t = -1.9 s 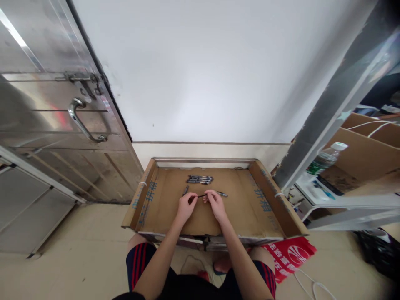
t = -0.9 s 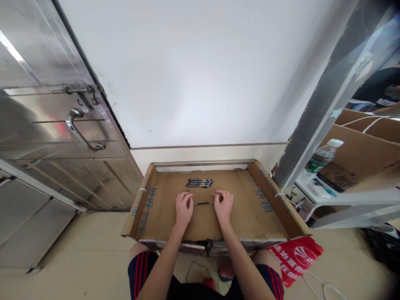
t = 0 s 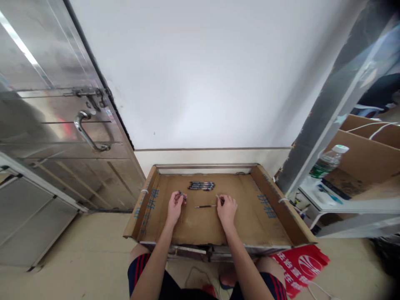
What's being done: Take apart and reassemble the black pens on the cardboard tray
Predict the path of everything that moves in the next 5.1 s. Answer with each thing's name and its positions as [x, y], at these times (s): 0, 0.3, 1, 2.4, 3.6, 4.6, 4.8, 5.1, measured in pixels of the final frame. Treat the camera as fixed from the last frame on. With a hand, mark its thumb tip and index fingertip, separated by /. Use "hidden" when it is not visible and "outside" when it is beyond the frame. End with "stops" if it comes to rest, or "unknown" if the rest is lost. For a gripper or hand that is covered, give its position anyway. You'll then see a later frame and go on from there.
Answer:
left hand: [182, 196]/[182, 195] [184, 197]/[184, 193] [188, 200]/[188, 195] [187, 202]/[187, 198] stops

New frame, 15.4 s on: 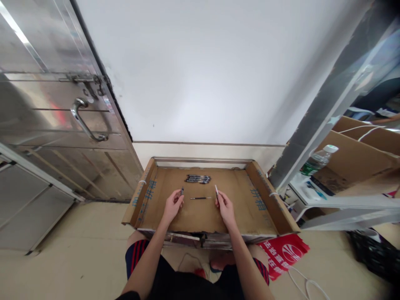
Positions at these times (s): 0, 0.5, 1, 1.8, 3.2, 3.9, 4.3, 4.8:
thin black ink refill: [201, 198] [201, 198] [201, 198] [201, 198] [201, 198] [201, 202] [201, 202] [203, 190]
right hand: [219, 196]/[216, 191] [218, 196]/[215, 192] [218, 196]/[218, 194] [151, 264]/[142, 273] [206, 202]/[203, 197] [207, 203]/[206, 205] [207, 204]/[205, 205] [207, 194]/[206, 196]

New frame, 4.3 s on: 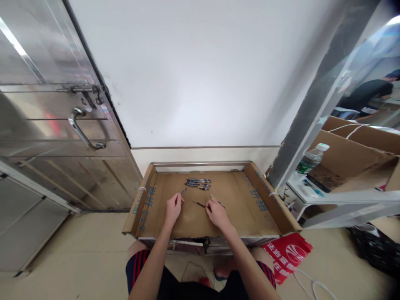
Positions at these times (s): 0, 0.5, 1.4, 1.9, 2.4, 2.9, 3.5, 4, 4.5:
thin black ink refill: [202, 206] [204, 194] [205, 194] [202, 193] [200, 193] [195, 194] stops
left hand: [181, 195]/[184, 200] [182, 196]/[183, 190] stops
right hand: [208, 207]/[207, 209] [208, 197]/[207, 199] [214, 195]/[211, 194] [214, 195]/[209, 193] [212, 193]/[207, 192] [207, 196]/[201, 195] [210, 199]/[206, 199] [218, 202]/[219, 202] [217, 194]/[217, 192]

